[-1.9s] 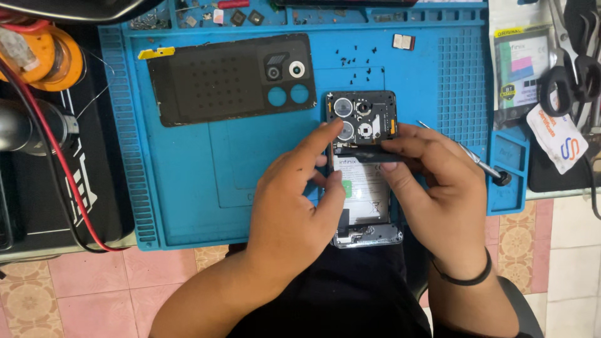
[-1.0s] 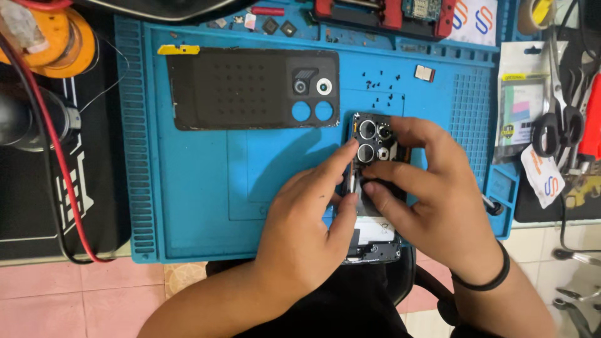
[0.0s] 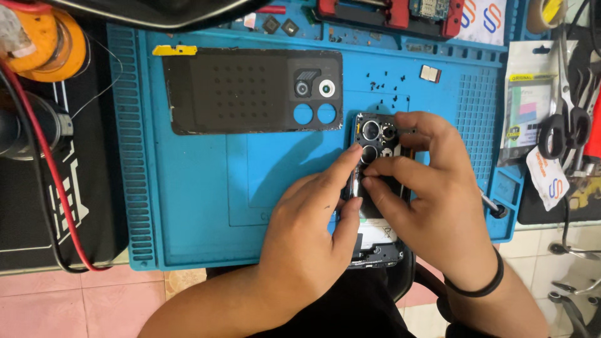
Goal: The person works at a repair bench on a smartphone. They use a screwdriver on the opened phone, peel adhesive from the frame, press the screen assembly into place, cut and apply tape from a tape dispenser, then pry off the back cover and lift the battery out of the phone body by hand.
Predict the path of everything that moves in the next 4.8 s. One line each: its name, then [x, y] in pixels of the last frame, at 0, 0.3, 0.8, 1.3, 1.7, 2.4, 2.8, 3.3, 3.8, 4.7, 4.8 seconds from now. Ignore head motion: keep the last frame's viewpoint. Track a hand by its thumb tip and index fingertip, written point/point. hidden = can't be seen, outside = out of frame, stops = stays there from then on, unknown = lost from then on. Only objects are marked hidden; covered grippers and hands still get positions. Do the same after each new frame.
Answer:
black phone mid-frame with camera rings: [379, 180] [379, 183] [381, 187] [381, 190] [379, 192] [376, 194] [363, 190] [316, 200] [311, 243] [254, 84] [247, 87]
left hand: [355, 204]/[357, 146] [355, 202]/[355, 144] [355, 204]/[355, 146] [353, 205]/[351, 158] [349, 206]/[343, 158] [360, 239]/[312, 153] [354, 230]/[294, 140] [327, 232]/[263, 127] [271, 234]/[305, 176] [181, 206]/[163, 164] [197, 203]/[178, 164]
right hand: [369, 183]/[374, 163] [368, 183]/[374, 163] [404, 190]/[424, 162] [397, 213]/[420, 183] [396, 217]/[409, 184] [389, 239]/[404, 186] [352, 272]/[371, 202] [330, 287]/[341, 225] [384, 186]/[377, 158] [335, 92]/[344, 80] [329, 92]/[340, 74]

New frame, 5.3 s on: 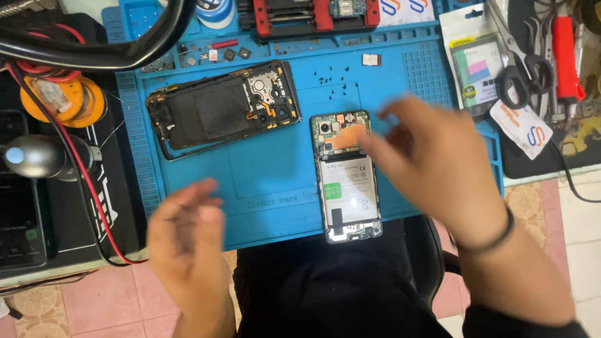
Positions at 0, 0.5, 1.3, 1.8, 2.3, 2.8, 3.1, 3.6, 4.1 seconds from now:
opened smartphone body with battery: [347, 177] [347, 177] [355, 160] [380, 170] [367, 153] [366, 156] stops
left hand: [226, 207]/[207, 186] [341, 250]/[301, 179] [340, 199]/[334, 155] [359, 201]/[377, 173] [351, 177]/[367, 156] [360, 188]/[368, 161] [360, 190]/[368, 162] [359, 189]/[367, 163] [355, 186]/[365, 161]
right hand: [360, 142]/[378, 120] [361, 209]/[385, 154] [382, 194]/[375, 168] [399, 205]/[396, 180] [378, 182]/[378, 162] [389, 156]/[406, 146] [388, 153]/[402, 142] [389, 154]/[400, 135] [382, 152]/[399, 133]

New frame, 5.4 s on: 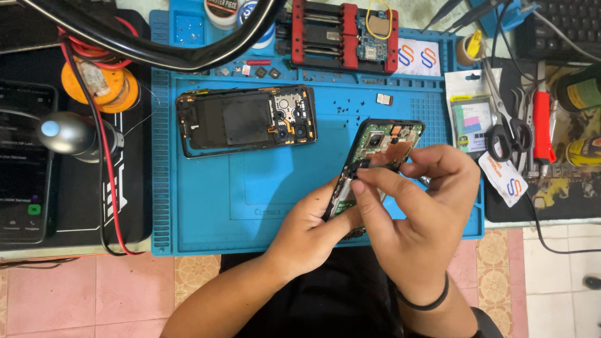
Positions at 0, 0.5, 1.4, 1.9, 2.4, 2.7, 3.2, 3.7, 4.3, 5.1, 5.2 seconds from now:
opened smartphone body with battery: [372, 169] [368, 167] [362, 175] [363, 174] [364, 178] [352, 175] [346, 173] [340, 160] [336, 157] [333, 153] [337, 156]
left hand: [363, 210]/[370, 176] [364, 209]/[369, 173] [354, 211]/[361, 178] [347, 211]/[358, 187] [346, 214]/[358, 190] [336, 208]/[355, 184] [330, 197]/[350, 171] [299, 171]/[352, 172] [295, 165]/[348, 156] stops
right hand: [358, 184]/[367, 172] [357, 180]/[371, 169] [406, 202]/[361, 183] [396, 207]/[347, 178] [409, 208]/[350, 191] [379, 223]/[378, 194] [362, 197]/[373, 171] [327, 206]/[340, 184] [323, 219]/[331, 210] [329, 205]/[329, 200] [329, 213]/[330, 209]

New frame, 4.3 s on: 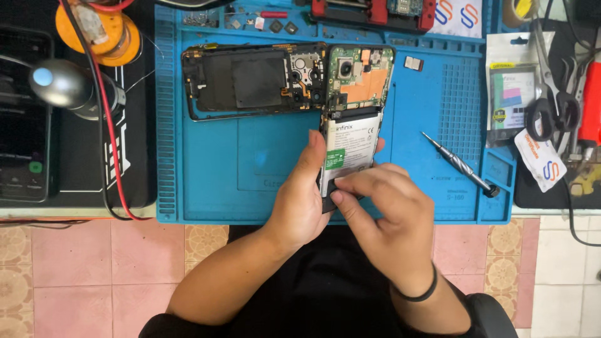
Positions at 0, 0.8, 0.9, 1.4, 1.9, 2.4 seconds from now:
left hand: [309, 133]/[367, 127] [308, 132]/[367, 128] [310, 130]/[368, 128] [302, 130]/[368, 126] [310, 145]/[361, 140] [322, 153]/[365, 143]
right hand: [336, 193]/[346, 184] [344, 178]/[345, 172] [343, 187]/[346, 182] [367, 206]/[375, 198] [338, 174]/[353, 162] [343, 174]/[357, 168]

